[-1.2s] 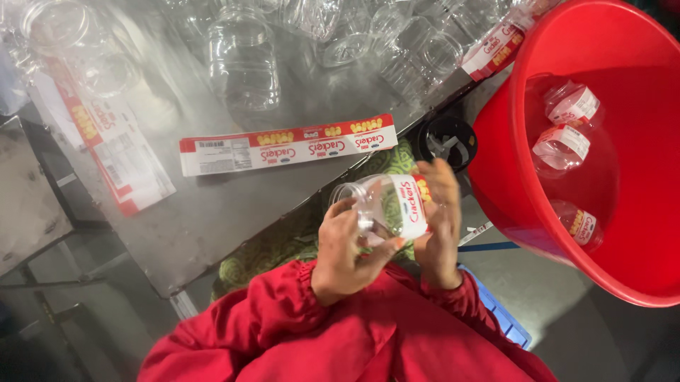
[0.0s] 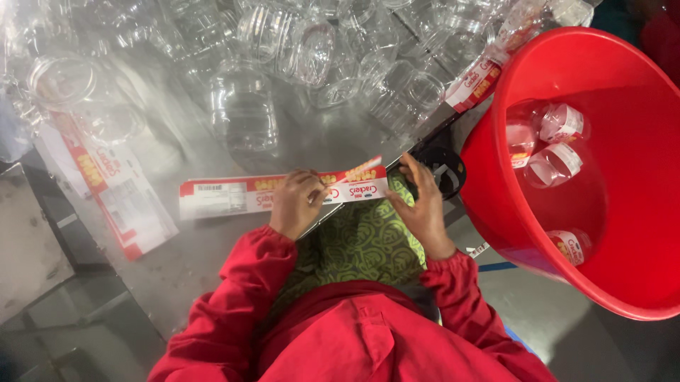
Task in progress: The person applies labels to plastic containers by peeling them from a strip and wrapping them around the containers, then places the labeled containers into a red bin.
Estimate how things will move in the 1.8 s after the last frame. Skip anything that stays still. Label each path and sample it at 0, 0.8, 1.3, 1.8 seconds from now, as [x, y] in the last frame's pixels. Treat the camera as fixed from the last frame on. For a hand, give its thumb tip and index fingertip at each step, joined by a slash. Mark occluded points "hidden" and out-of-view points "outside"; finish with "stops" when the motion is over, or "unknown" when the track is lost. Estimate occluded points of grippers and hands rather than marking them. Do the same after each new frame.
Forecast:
red and white Crackers label strip: [292, 192] [385, 201] [362, 227] [353, 227]
left hand: [324, 190]/[319, 193] [366, 239]/[369, 227] [351, 228]/[362, 225] [347, 231]/[355, 226]
right hand: [390, 189]/[404, 158] [383, 235]/[384, 232] [383, 214]/[374, 218] [386, 215]/[381, 213]

